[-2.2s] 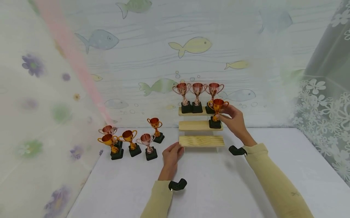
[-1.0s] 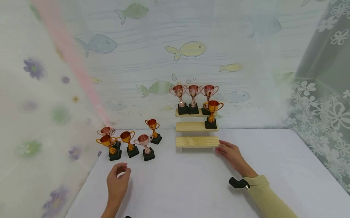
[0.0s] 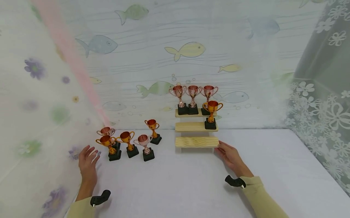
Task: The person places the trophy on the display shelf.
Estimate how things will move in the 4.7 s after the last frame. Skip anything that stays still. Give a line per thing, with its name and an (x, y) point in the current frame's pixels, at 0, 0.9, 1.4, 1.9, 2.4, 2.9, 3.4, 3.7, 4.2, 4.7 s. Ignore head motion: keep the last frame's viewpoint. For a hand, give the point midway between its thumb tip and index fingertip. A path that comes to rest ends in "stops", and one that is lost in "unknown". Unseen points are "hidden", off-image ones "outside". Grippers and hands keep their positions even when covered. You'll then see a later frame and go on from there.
gold trophy with black base: (110, 148) (111, 148) (110, 150) (109, 153) (111, 158) (142, 160) (175, 141) (180, 128) (189, 117) (193, 116)
left hand: (90, 148) (103, 139) (105, 140) (103, 143) (102, 147) (137, 149) (171, 132) (178, 119) (188, 108) (193, 107)

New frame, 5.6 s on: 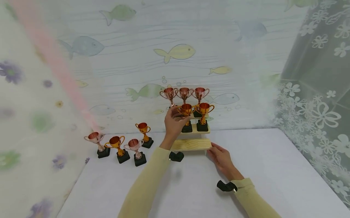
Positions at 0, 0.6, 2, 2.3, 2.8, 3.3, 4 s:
rose-bronze trophy with black base: (137, 152) (137, 152) (137, 153) (137, 153) (137, 153) (139, 150) (152, 138)
left hand: (183, 111) (162, 113) (130, 146) (132, 146) (133, 145) (134, 143) (148, 132)

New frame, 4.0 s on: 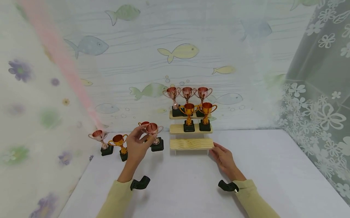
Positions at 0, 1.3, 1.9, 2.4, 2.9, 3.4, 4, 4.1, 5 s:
rose-bronze trophy with black base: (155, 137) (175, 121) stops
left hand: (151, 131) (173, 113) (173, 111) (173, 110) (168, 117) (161, 141) (112, 164) (106, 161) (93, 135)

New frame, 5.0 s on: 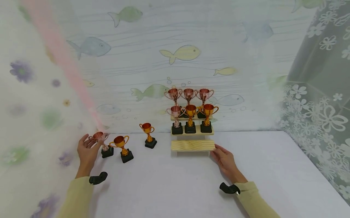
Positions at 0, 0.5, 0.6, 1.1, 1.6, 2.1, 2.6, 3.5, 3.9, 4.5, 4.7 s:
rose-bronze trophy with black base: (103, 145) (104, 145) (104, 145) (98, 149) (94, 163) (126, 175) (171, 165) (204, 136) (207, 135) stops
left hand: (94, 136) (99, 136) (99, 136) (94, 141) (86, 154) (119, 164) (170, 159) (205, 127) (208, 125) stops

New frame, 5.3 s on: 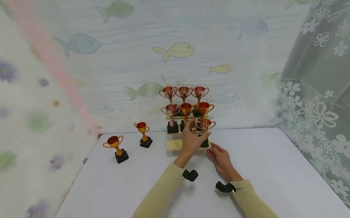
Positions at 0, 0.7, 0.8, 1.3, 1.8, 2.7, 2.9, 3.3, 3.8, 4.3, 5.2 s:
gold trophy with black base: (118, 150) (118, 150) (118, 150) (118, 150) (118, 150) (118, 150) (119, 149) (118, 150) (122, 148) (149, 147) (185, 136)
left hand: (201, 125) (136, 136) (122, 137) (97, 141) (103, 141) (114, 141) (114, 141) (114, 142) (118, 139) (145, 138) (184, 127)

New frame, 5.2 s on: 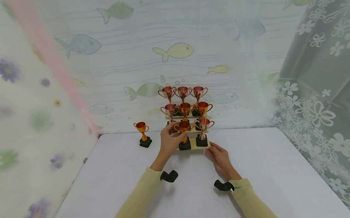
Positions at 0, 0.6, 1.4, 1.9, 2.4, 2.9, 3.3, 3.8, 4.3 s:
left hand: (183, 127) (187, 125) (182, 129) (162, 140) (132, 137) (135, 127) (136, 125) (140, 128) (140, 128)

